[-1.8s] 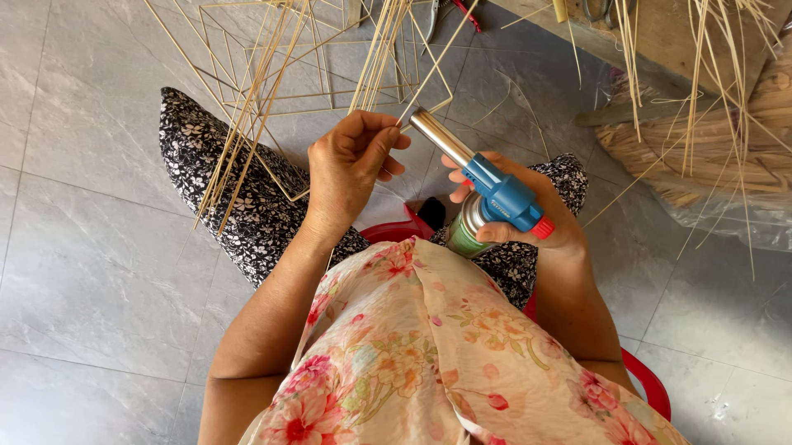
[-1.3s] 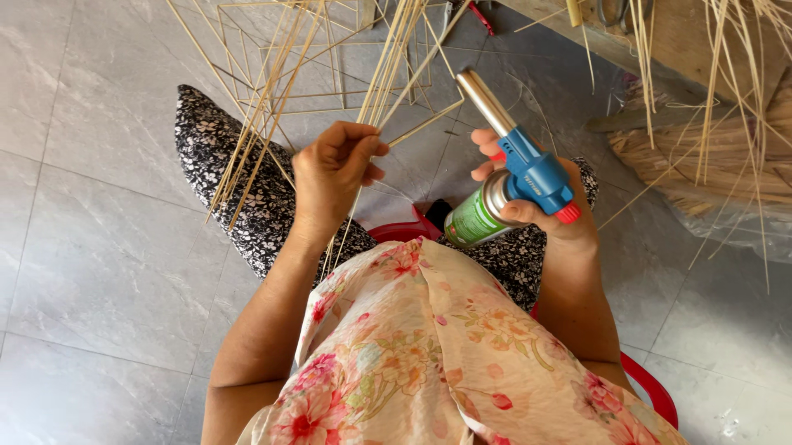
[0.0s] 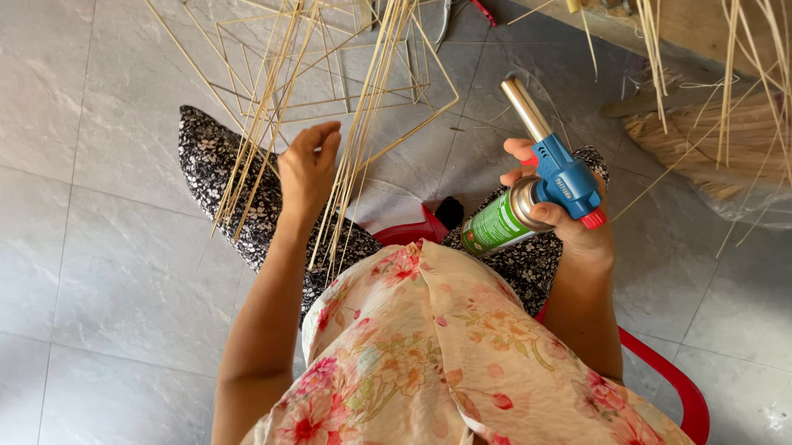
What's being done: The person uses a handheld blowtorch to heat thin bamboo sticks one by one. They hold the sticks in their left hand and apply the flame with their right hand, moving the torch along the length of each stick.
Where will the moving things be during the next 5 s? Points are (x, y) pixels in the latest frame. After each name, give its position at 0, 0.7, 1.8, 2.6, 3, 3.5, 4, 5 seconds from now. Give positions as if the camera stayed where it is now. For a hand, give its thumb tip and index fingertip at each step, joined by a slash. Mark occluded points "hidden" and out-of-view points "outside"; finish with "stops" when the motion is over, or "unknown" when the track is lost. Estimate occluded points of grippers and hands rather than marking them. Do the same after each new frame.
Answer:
blue blowtorch with green gas canister: (544, 189) (545, 194) (561, 179) (602, 143) (648, 113) (656, 101) (645, 110) (634, 117)
thin bamboo stick: hidden (376, 48) (392, 47) (475, 86) (483, 91) (484, 92) stops
left hand: (334, 133)/(335, 125) (352, 109)/(350, 113) (360, 139)/(361, 132) (354, 207)/(357, 197) (351, 213)/(356, 202) stops
right hand: (537, 214)/(529, 152) (536, 218)/(526, 161) (555, 201)/(547, 142) (593, 158)/(582, 103) (642, 118)/(641, 67) (653, 102)/(653, 55) (640, 113)/(636, 70) (630, 121)/(625, 77)

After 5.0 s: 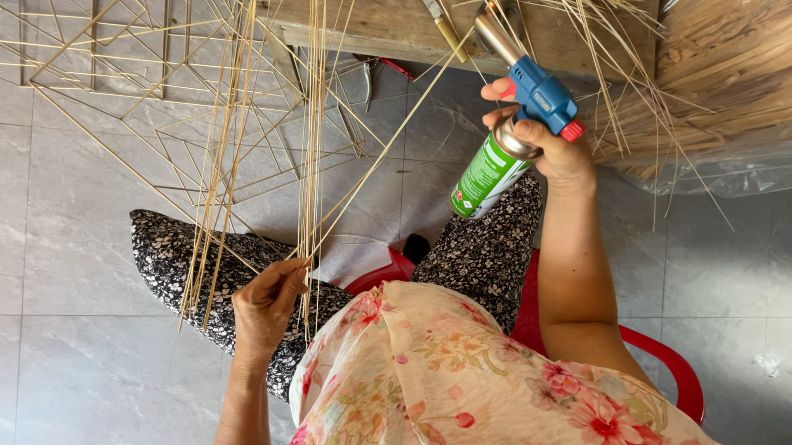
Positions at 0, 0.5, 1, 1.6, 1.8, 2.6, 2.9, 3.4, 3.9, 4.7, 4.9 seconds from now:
blue blowtorch with green gas canister: (522, 121) (523, 118) (520, 124) (497, 151) (489, 159) (465, 190) (449, 207) (470, 172) (446, 205) (446, 208) (442, 217)
thin bamboo stick: (396, 132) (396, 132) (394, 132) (386, 129) (384, 129) (368, 130) (368, 126) stops
left hand: (303, 272)/(304, 258) (300, 271)/(302, 259) (301, 271)/(301, 257) (300, 265)/(301, 252) (301, 261)/(302, 249) (303, 241)/(304, 229) (306, 239)/(306, 227) (307, 235)/(308, 224) (311, 228)/(311, 218) (315, 224)/(315, 214) (317, 221)/(318, 211)
right hand: (518, 126)/(505, 89) (519, 122)/(508, 84) (517, 131)/(506, 90) (493, 162)/(477, 121) (486, 174)/(468, 130) (460, 212)/(438, 165) (447, 234)/(421, 186) (467, 189)/(448, 139) (441, 228)/(417, 181) (442, 232)/(418, 185) (440, 243)/(414, 197)

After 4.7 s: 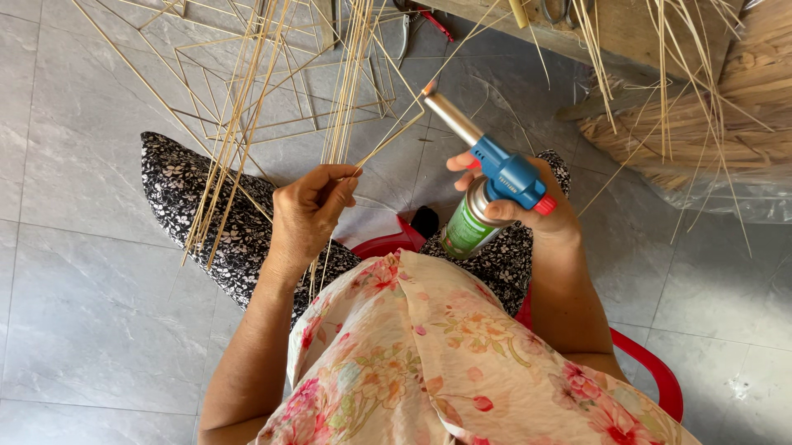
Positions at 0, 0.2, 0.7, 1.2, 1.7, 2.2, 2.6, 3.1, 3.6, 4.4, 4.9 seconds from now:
blue blowtorch with green gas canister: (495, 189) (489, 198) (465, 195) (476, 158) (478, 209) (499, 177) (492, 185) (454, 188) (486, 152) (507, 162) (495, 171)
thin bamboo stick: (428, 84) (430, 83) (448, 84) (465, 99) (408, 90) (415, 89) (419, 88) (463, 98) (437, 99) (409, 87) (419, 95)
left hand: (352, 182)/(354, 172) (355, 180)/(357, 169) (377, 182)/(382, 172) (356, 208)/(360, 199) (336, 188)/(341, 181) (340, 190)/(344, 180) (343, 186)/(346, 177) (385, 185)/(391, 173) (353, 195)/(358, 186) (339, 184)/(344, 172) (354, 184)/(363, 171)
right hand: (487, 213)/(469, 161) (483, 224)/(462, 173) (459, 224)/(439, 164) (464, 181)/(449, 122) (471, 235)/(446, 184) (487, 199)/(472, 143) (483, 208)/(465, 154) (447, 212)/(428, 150) (477, 176)/(463, 112) (499, 182)/(487, 122) (493, 194)/(472, 133)

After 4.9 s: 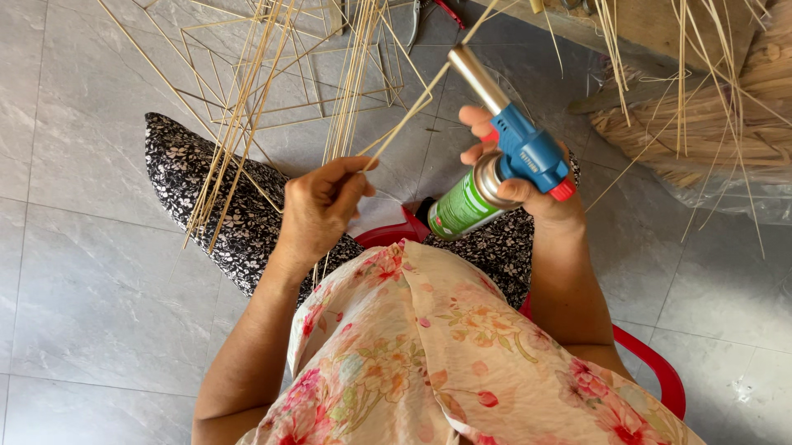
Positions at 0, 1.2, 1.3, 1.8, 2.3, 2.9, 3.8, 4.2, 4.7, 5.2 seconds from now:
blue blowtorch with green gas canister: (507, 167) (482, 199) (493, 185) (468, 177) (465, 158) (473, 209) (465, 203) (499, 171) (497, 178) (511, 172)
thin bamboo stick: (431, 87) (421, 76) (427, 76) (453, 82) (493, 77) (426, 68) (407, 75) (359, 80) (244, 111) hidden
left hand: (361, 176)/(371, 162) (369, 160)/(370, 151) (370, 163)/(371, 154) (383, 166)/(386, 159) (384, 163)/(382, 148) (363, 142)/(369, 139) (340, 157)/(347, 154) (298, 163)/(304, 159) (189, 227)/(191, 224) (179, 213)/(150, 203)
right hand: (505, 190)/(485, 127) (473, 232)/(449, 174) (486, 212)/(466, 152) (462, 207)/(443, 144) (451, 184)/(435, 118) (465, 236)/(442, 176) (458, 232)/(433, 179) (491, 191)/(479, 136) (494, 197)/(479, 143) (502, 192)/(492, 137)

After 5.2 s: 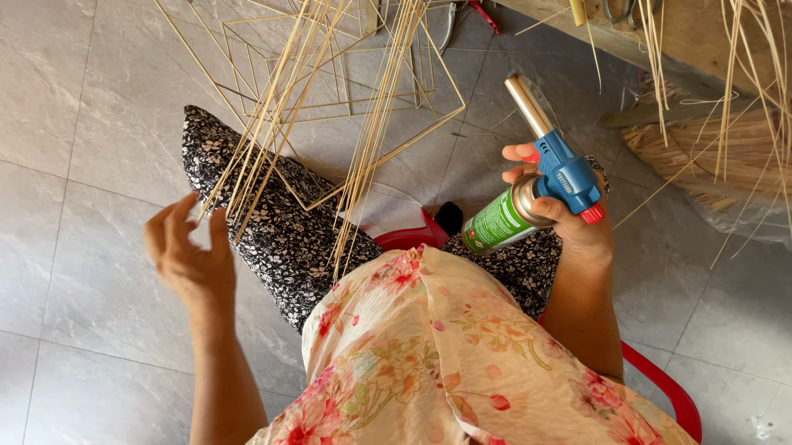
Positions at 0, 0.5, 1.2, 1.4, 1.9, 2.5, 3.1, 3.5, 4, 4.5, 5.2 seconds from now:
blue blowtorch with green gas canister: (544, 187) (551, 198) (546, 197) (549, 195) (557, 189) (511, 182) (560, 197) (541, 211) (598, 167) (648, 137) (553, 191)
thin bamboo stick: hidden (391, 60) (390, 61) (387, 60) (382, 83) (535, 128) (494, 95) (484, 88) (485, 92) (495, 92) (492, 81)
left hand: (219, 202)/(193, 190) (369, 122)/(363, 122) (359, 129)/(357, 129) (353, 134)/(353, 133) (302, 197)/(304, 184) (355, 244)/(361, 230) (365, 194)/(370, 182) (359, 194)/(363, 183) (356, 200)/(360, 188) (353, 205)/(359, 191) (366, 183)/(371, 172)
right hand: (535, 206)/(528, 151) (543, 217)/(539, 161) (538, 216)/(531, 162) (541, 216)/(535, 162) (549, 211)/(542, 155) (498, 205)/(488, 142) (547, 221)/(539, 157) (525, 237)/(512, 179) (591, 184)/(585, 127) (642, 145)/(643, 88) (541, 217)/(527, 162)

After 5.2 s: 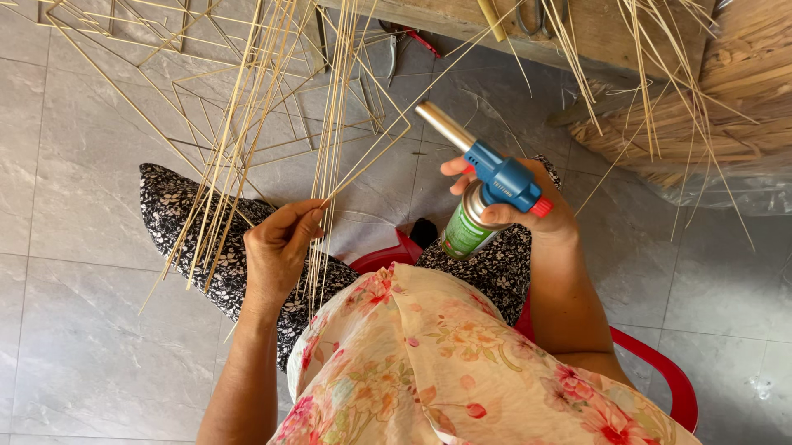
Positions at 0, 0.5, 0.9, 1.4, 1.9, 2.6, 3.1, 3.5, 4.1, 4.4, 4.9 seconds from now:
blue blowtorch with green gas canister: (490, 193) (474, 209) (461, 198) (462, 173) (454, 222) (469, 206) (460, 191) (465, 162) (469, 198) (457, 224) (458, 218)
thin bamboo stick: (421, 98) (424, 93) (448, 95) (418, 108) (404, 101) (411, 100) (441, 102) (455, 108) (394, 106) stops
left hand: (318, 211)/(322, 201) (332, 197)/(336, 186) (362, 193)/(366, 179) (331, 212)/(333, 200) (329, 198)/(332, 185) (333, 199)/(338, 187) (355, 196)/(360, 183) (345, 210)/(346, 200) (330, 190)/(333, 182) (338, 184)/(339, 176) (339, 186)/(339, 175)
right hand: (483, 219)/(463, 168) (467, 238)/(446, 184) (456, 223)/(433, 168) (458, 200)/(436, 145) (447, 251)/(420, 196) (466, 233)/(442, 180) (454, 220)/(432, 162) (453, 185)/(440, 123) (462, 225)/(440, 163) (453, 256)/(421, 203) (453, 250)/(426, 198)

